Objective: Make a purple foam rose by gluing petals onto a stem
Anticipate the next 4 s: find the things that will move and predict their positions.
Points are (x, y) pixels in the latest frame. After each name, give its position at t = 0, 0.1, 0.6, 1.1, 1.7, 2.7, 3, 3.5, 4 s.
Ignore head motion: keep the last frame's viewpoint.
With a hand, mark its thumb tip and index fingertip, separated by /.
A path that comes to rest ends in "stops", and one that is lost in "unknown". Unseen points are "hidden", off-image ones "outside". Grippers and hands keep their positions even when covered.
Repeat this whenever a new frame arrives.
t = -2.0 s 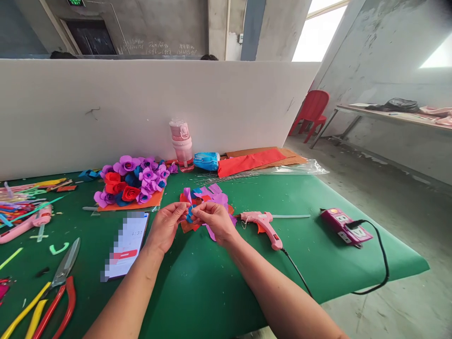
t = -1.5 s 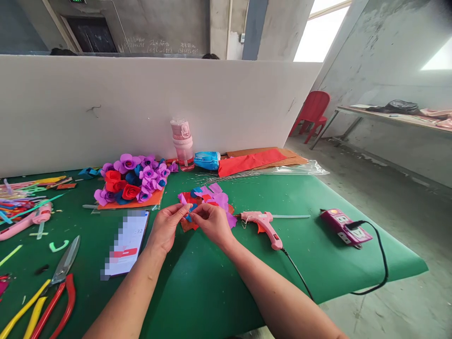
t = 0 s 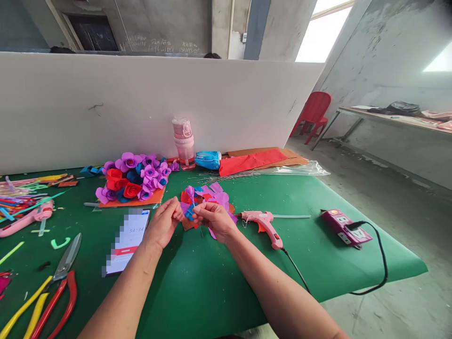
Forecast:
purple foam rose bud on wire stem: (191, 194) (191, 194) (191, 193) (185, 198) (190, 196) (179, 200) (181, 199) stops
left hand: (181, 197)/(176, 214) (180, 197)/(179, 214) (189, 205)/(184, 213) (194, 208)/(192, 212) (184, 200)/(188, 205) (190, 210)/(184, 213) (192, 209)/(188, 209) (191, 207)/(190, 208) (189, 208)/(187, 205)
right hand: (195, 209)/(196, 213) (195, 209)/(196, 213) (196, 208)/(197, 212) (191, 215)/(191, 220) (194, 210)/(194, 215) (188, 216)/(189, 220) stops

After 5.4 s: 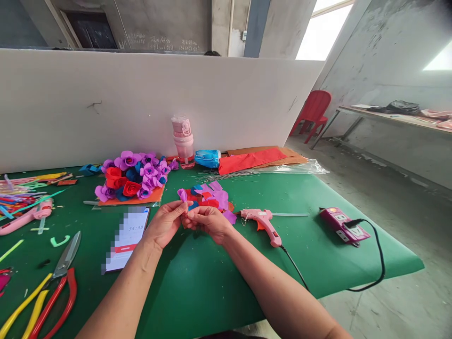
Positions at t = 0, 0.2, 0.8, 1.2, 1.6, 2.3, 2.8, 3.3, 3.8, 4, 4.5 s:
purple foam rose bud on wire stem: (182, 196) (181, 198) (189, 192) (187, 193) (202, 182) (182, 196) (183, 195) (167, 186) (163, 184) (167, 185) (170, 186)
left hand: (190, 205)/(188, 209) (190, 207)/(185, 211) (190, 205)/(188, 203) (193, 205)/(190, 205) (188, 217)/(184, 229) (190, 206)/(188, 205) (192, 208)/(191, 206) (179, 197)/(179, 200) (170, 196)/(171, 199) (173, 197)/(172, 199) (175, 198)/(175, 201)
right hand: (188, 214)/(188, 219) (186, 217)/(187, 220) (191, 209)/(190, 213) (191, 211)/(190, 215) (202, 200)/(200, 201) (188, 213)/(189, 217) (189, 209)/(190, 213) (224, 182)/(221, 185) (215, 190)/(217, 199) (224, 187)/(219, 191) (222, 184)/(224, 185)

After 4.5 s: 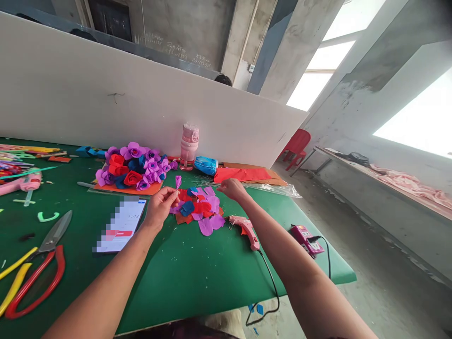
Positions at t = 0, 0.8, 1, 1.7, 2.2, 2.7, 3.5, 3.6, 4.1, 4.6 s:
purple foam rose bud on wire stem: (178, 182) (178, 182) (178, 182) (178, 182) (177, 181) (193, 192) hidden hidden hidden hidden
purple foam petal: hidden hidden hidden hidden hidden (205, 209) (207, 229) (208, 228) (199, 223) (191, 228)
left hand: (181, 192)/(179, 196) (181, 192)/(178, 195) (180, 192)/(178, 195) (181, 193)/(178, 196) (181, 192)/(179, 195) (198, 203)/(197, 209) (207, 228)/(201, 228) (207, 230)/(201, 230) (201, 219)/(194, 222) (195, 222)/(188, 224)
right hand: (218, 189)/(219, 191) (211, 185)/(212, 190) (211, 185)/(211, 190) (203, 205)/(203, 203) (216, 194)/(215, 195) (207, 212)/(211, 214) (243, 230)/(241, 240) (254, 229)/(253, 238) (208, 238)/(205, 250) outside

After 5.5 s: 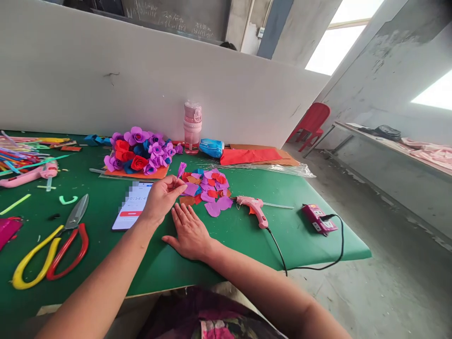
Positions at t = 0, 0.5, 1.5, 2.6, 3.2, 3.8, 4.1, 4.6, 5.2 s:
purple foam rose bud on wire stem: (182, 169) (182, 175) (177, 173) (201, 159) hidden hidden hidden hidden hidden
purple foam petal: (191, 189) (189, 194) (184, 194) (208, 180) (202, 222) stops
pink hot glue gun with black cord: (253, 206) (253, 206) (253, 206) (253, 206) (253, 206) (253, 206) (251, 204) (239, 211) (220, 217)
brown foam petal: (187, 201) (208, 222) (194, 199) stops
left hand: (188, 186)/(184, 188) (186, 191)/(182, 193) (182, 191)/(177, 192) (206, 177)/(200, 178) (206, 218)/(200, 220) (204, 217)/(199, 218) (201, 218)/(198, 219) (198, 219)/(198, 220) (198, 219)/(198, 221)
right hand: (163, 240)/(173, 210) (211, 251)/(210, 233) (212, 228)/(207, 209) (201, 209)/(198, 198) (257, 219)/(262, 217) (261, 210)/(265, 210) (254, 216)/(256, 214) (247, 215)/(238, 219) (230, 227)/(225, 223)

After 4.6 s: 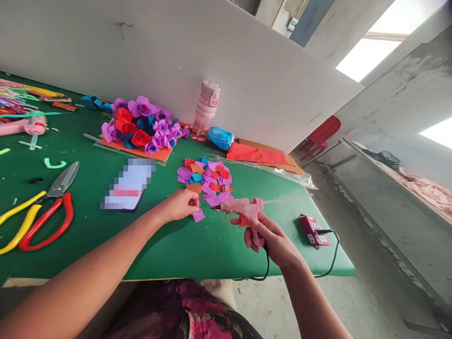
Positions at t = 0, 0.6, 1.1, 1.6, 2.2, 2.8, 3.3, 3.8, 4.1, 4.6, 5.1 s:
pink hot glue gun with black cord: (245, 211) (224, 214) (221, 213) (219, 214) (219, 214) (224, 210) (223, 210) (221, 212) (223, 210) stops
right hand: (251, 217)/(240, 219) (231, 225)/(225, 220) (228, 225)/(223, 221) (227, 226)/(223, 224) (227, 227)/(224, 228) (231, 224)/(228, 223) (229, 223)/(227, 222) (228, 224)/(225, 225) (230, 222)/(227, 221) (233, 222)/(229, 218) (233, 224)/(230, 222)

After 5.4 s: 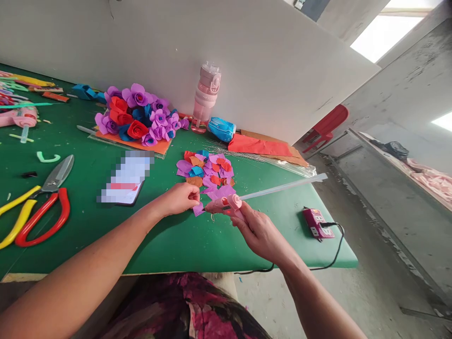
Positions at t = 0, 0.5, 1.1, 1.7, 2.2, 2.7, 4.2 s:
purple foam petal: (198, 209) (199, 209) (198, 209) (199, 209) (198, 208) (198, 208) (195, 190)
pink hot glue gun with black cord: (227, 204) (229, 205) (227, 205) (230, 203) (224, 205) (223, 207) (249, 209)
left hand: (196, 204)/(195, 206) (196, 204)/(195, 206) (196, 204)/(195, 206) (197, 205)/(196, 206) (199, 205)/(196, 206) (199, 205)/(196, 206) (201, 184)/(194, 184)
right hand: (234, 218)/(230, 214) (235, 217)/(231, 214) (234, 217)/(231, 216) (238, 215)/(234, 212) (230, 216)/(228, 216) (230, 218)/(226, 214) (251, 197)/(251, 201)

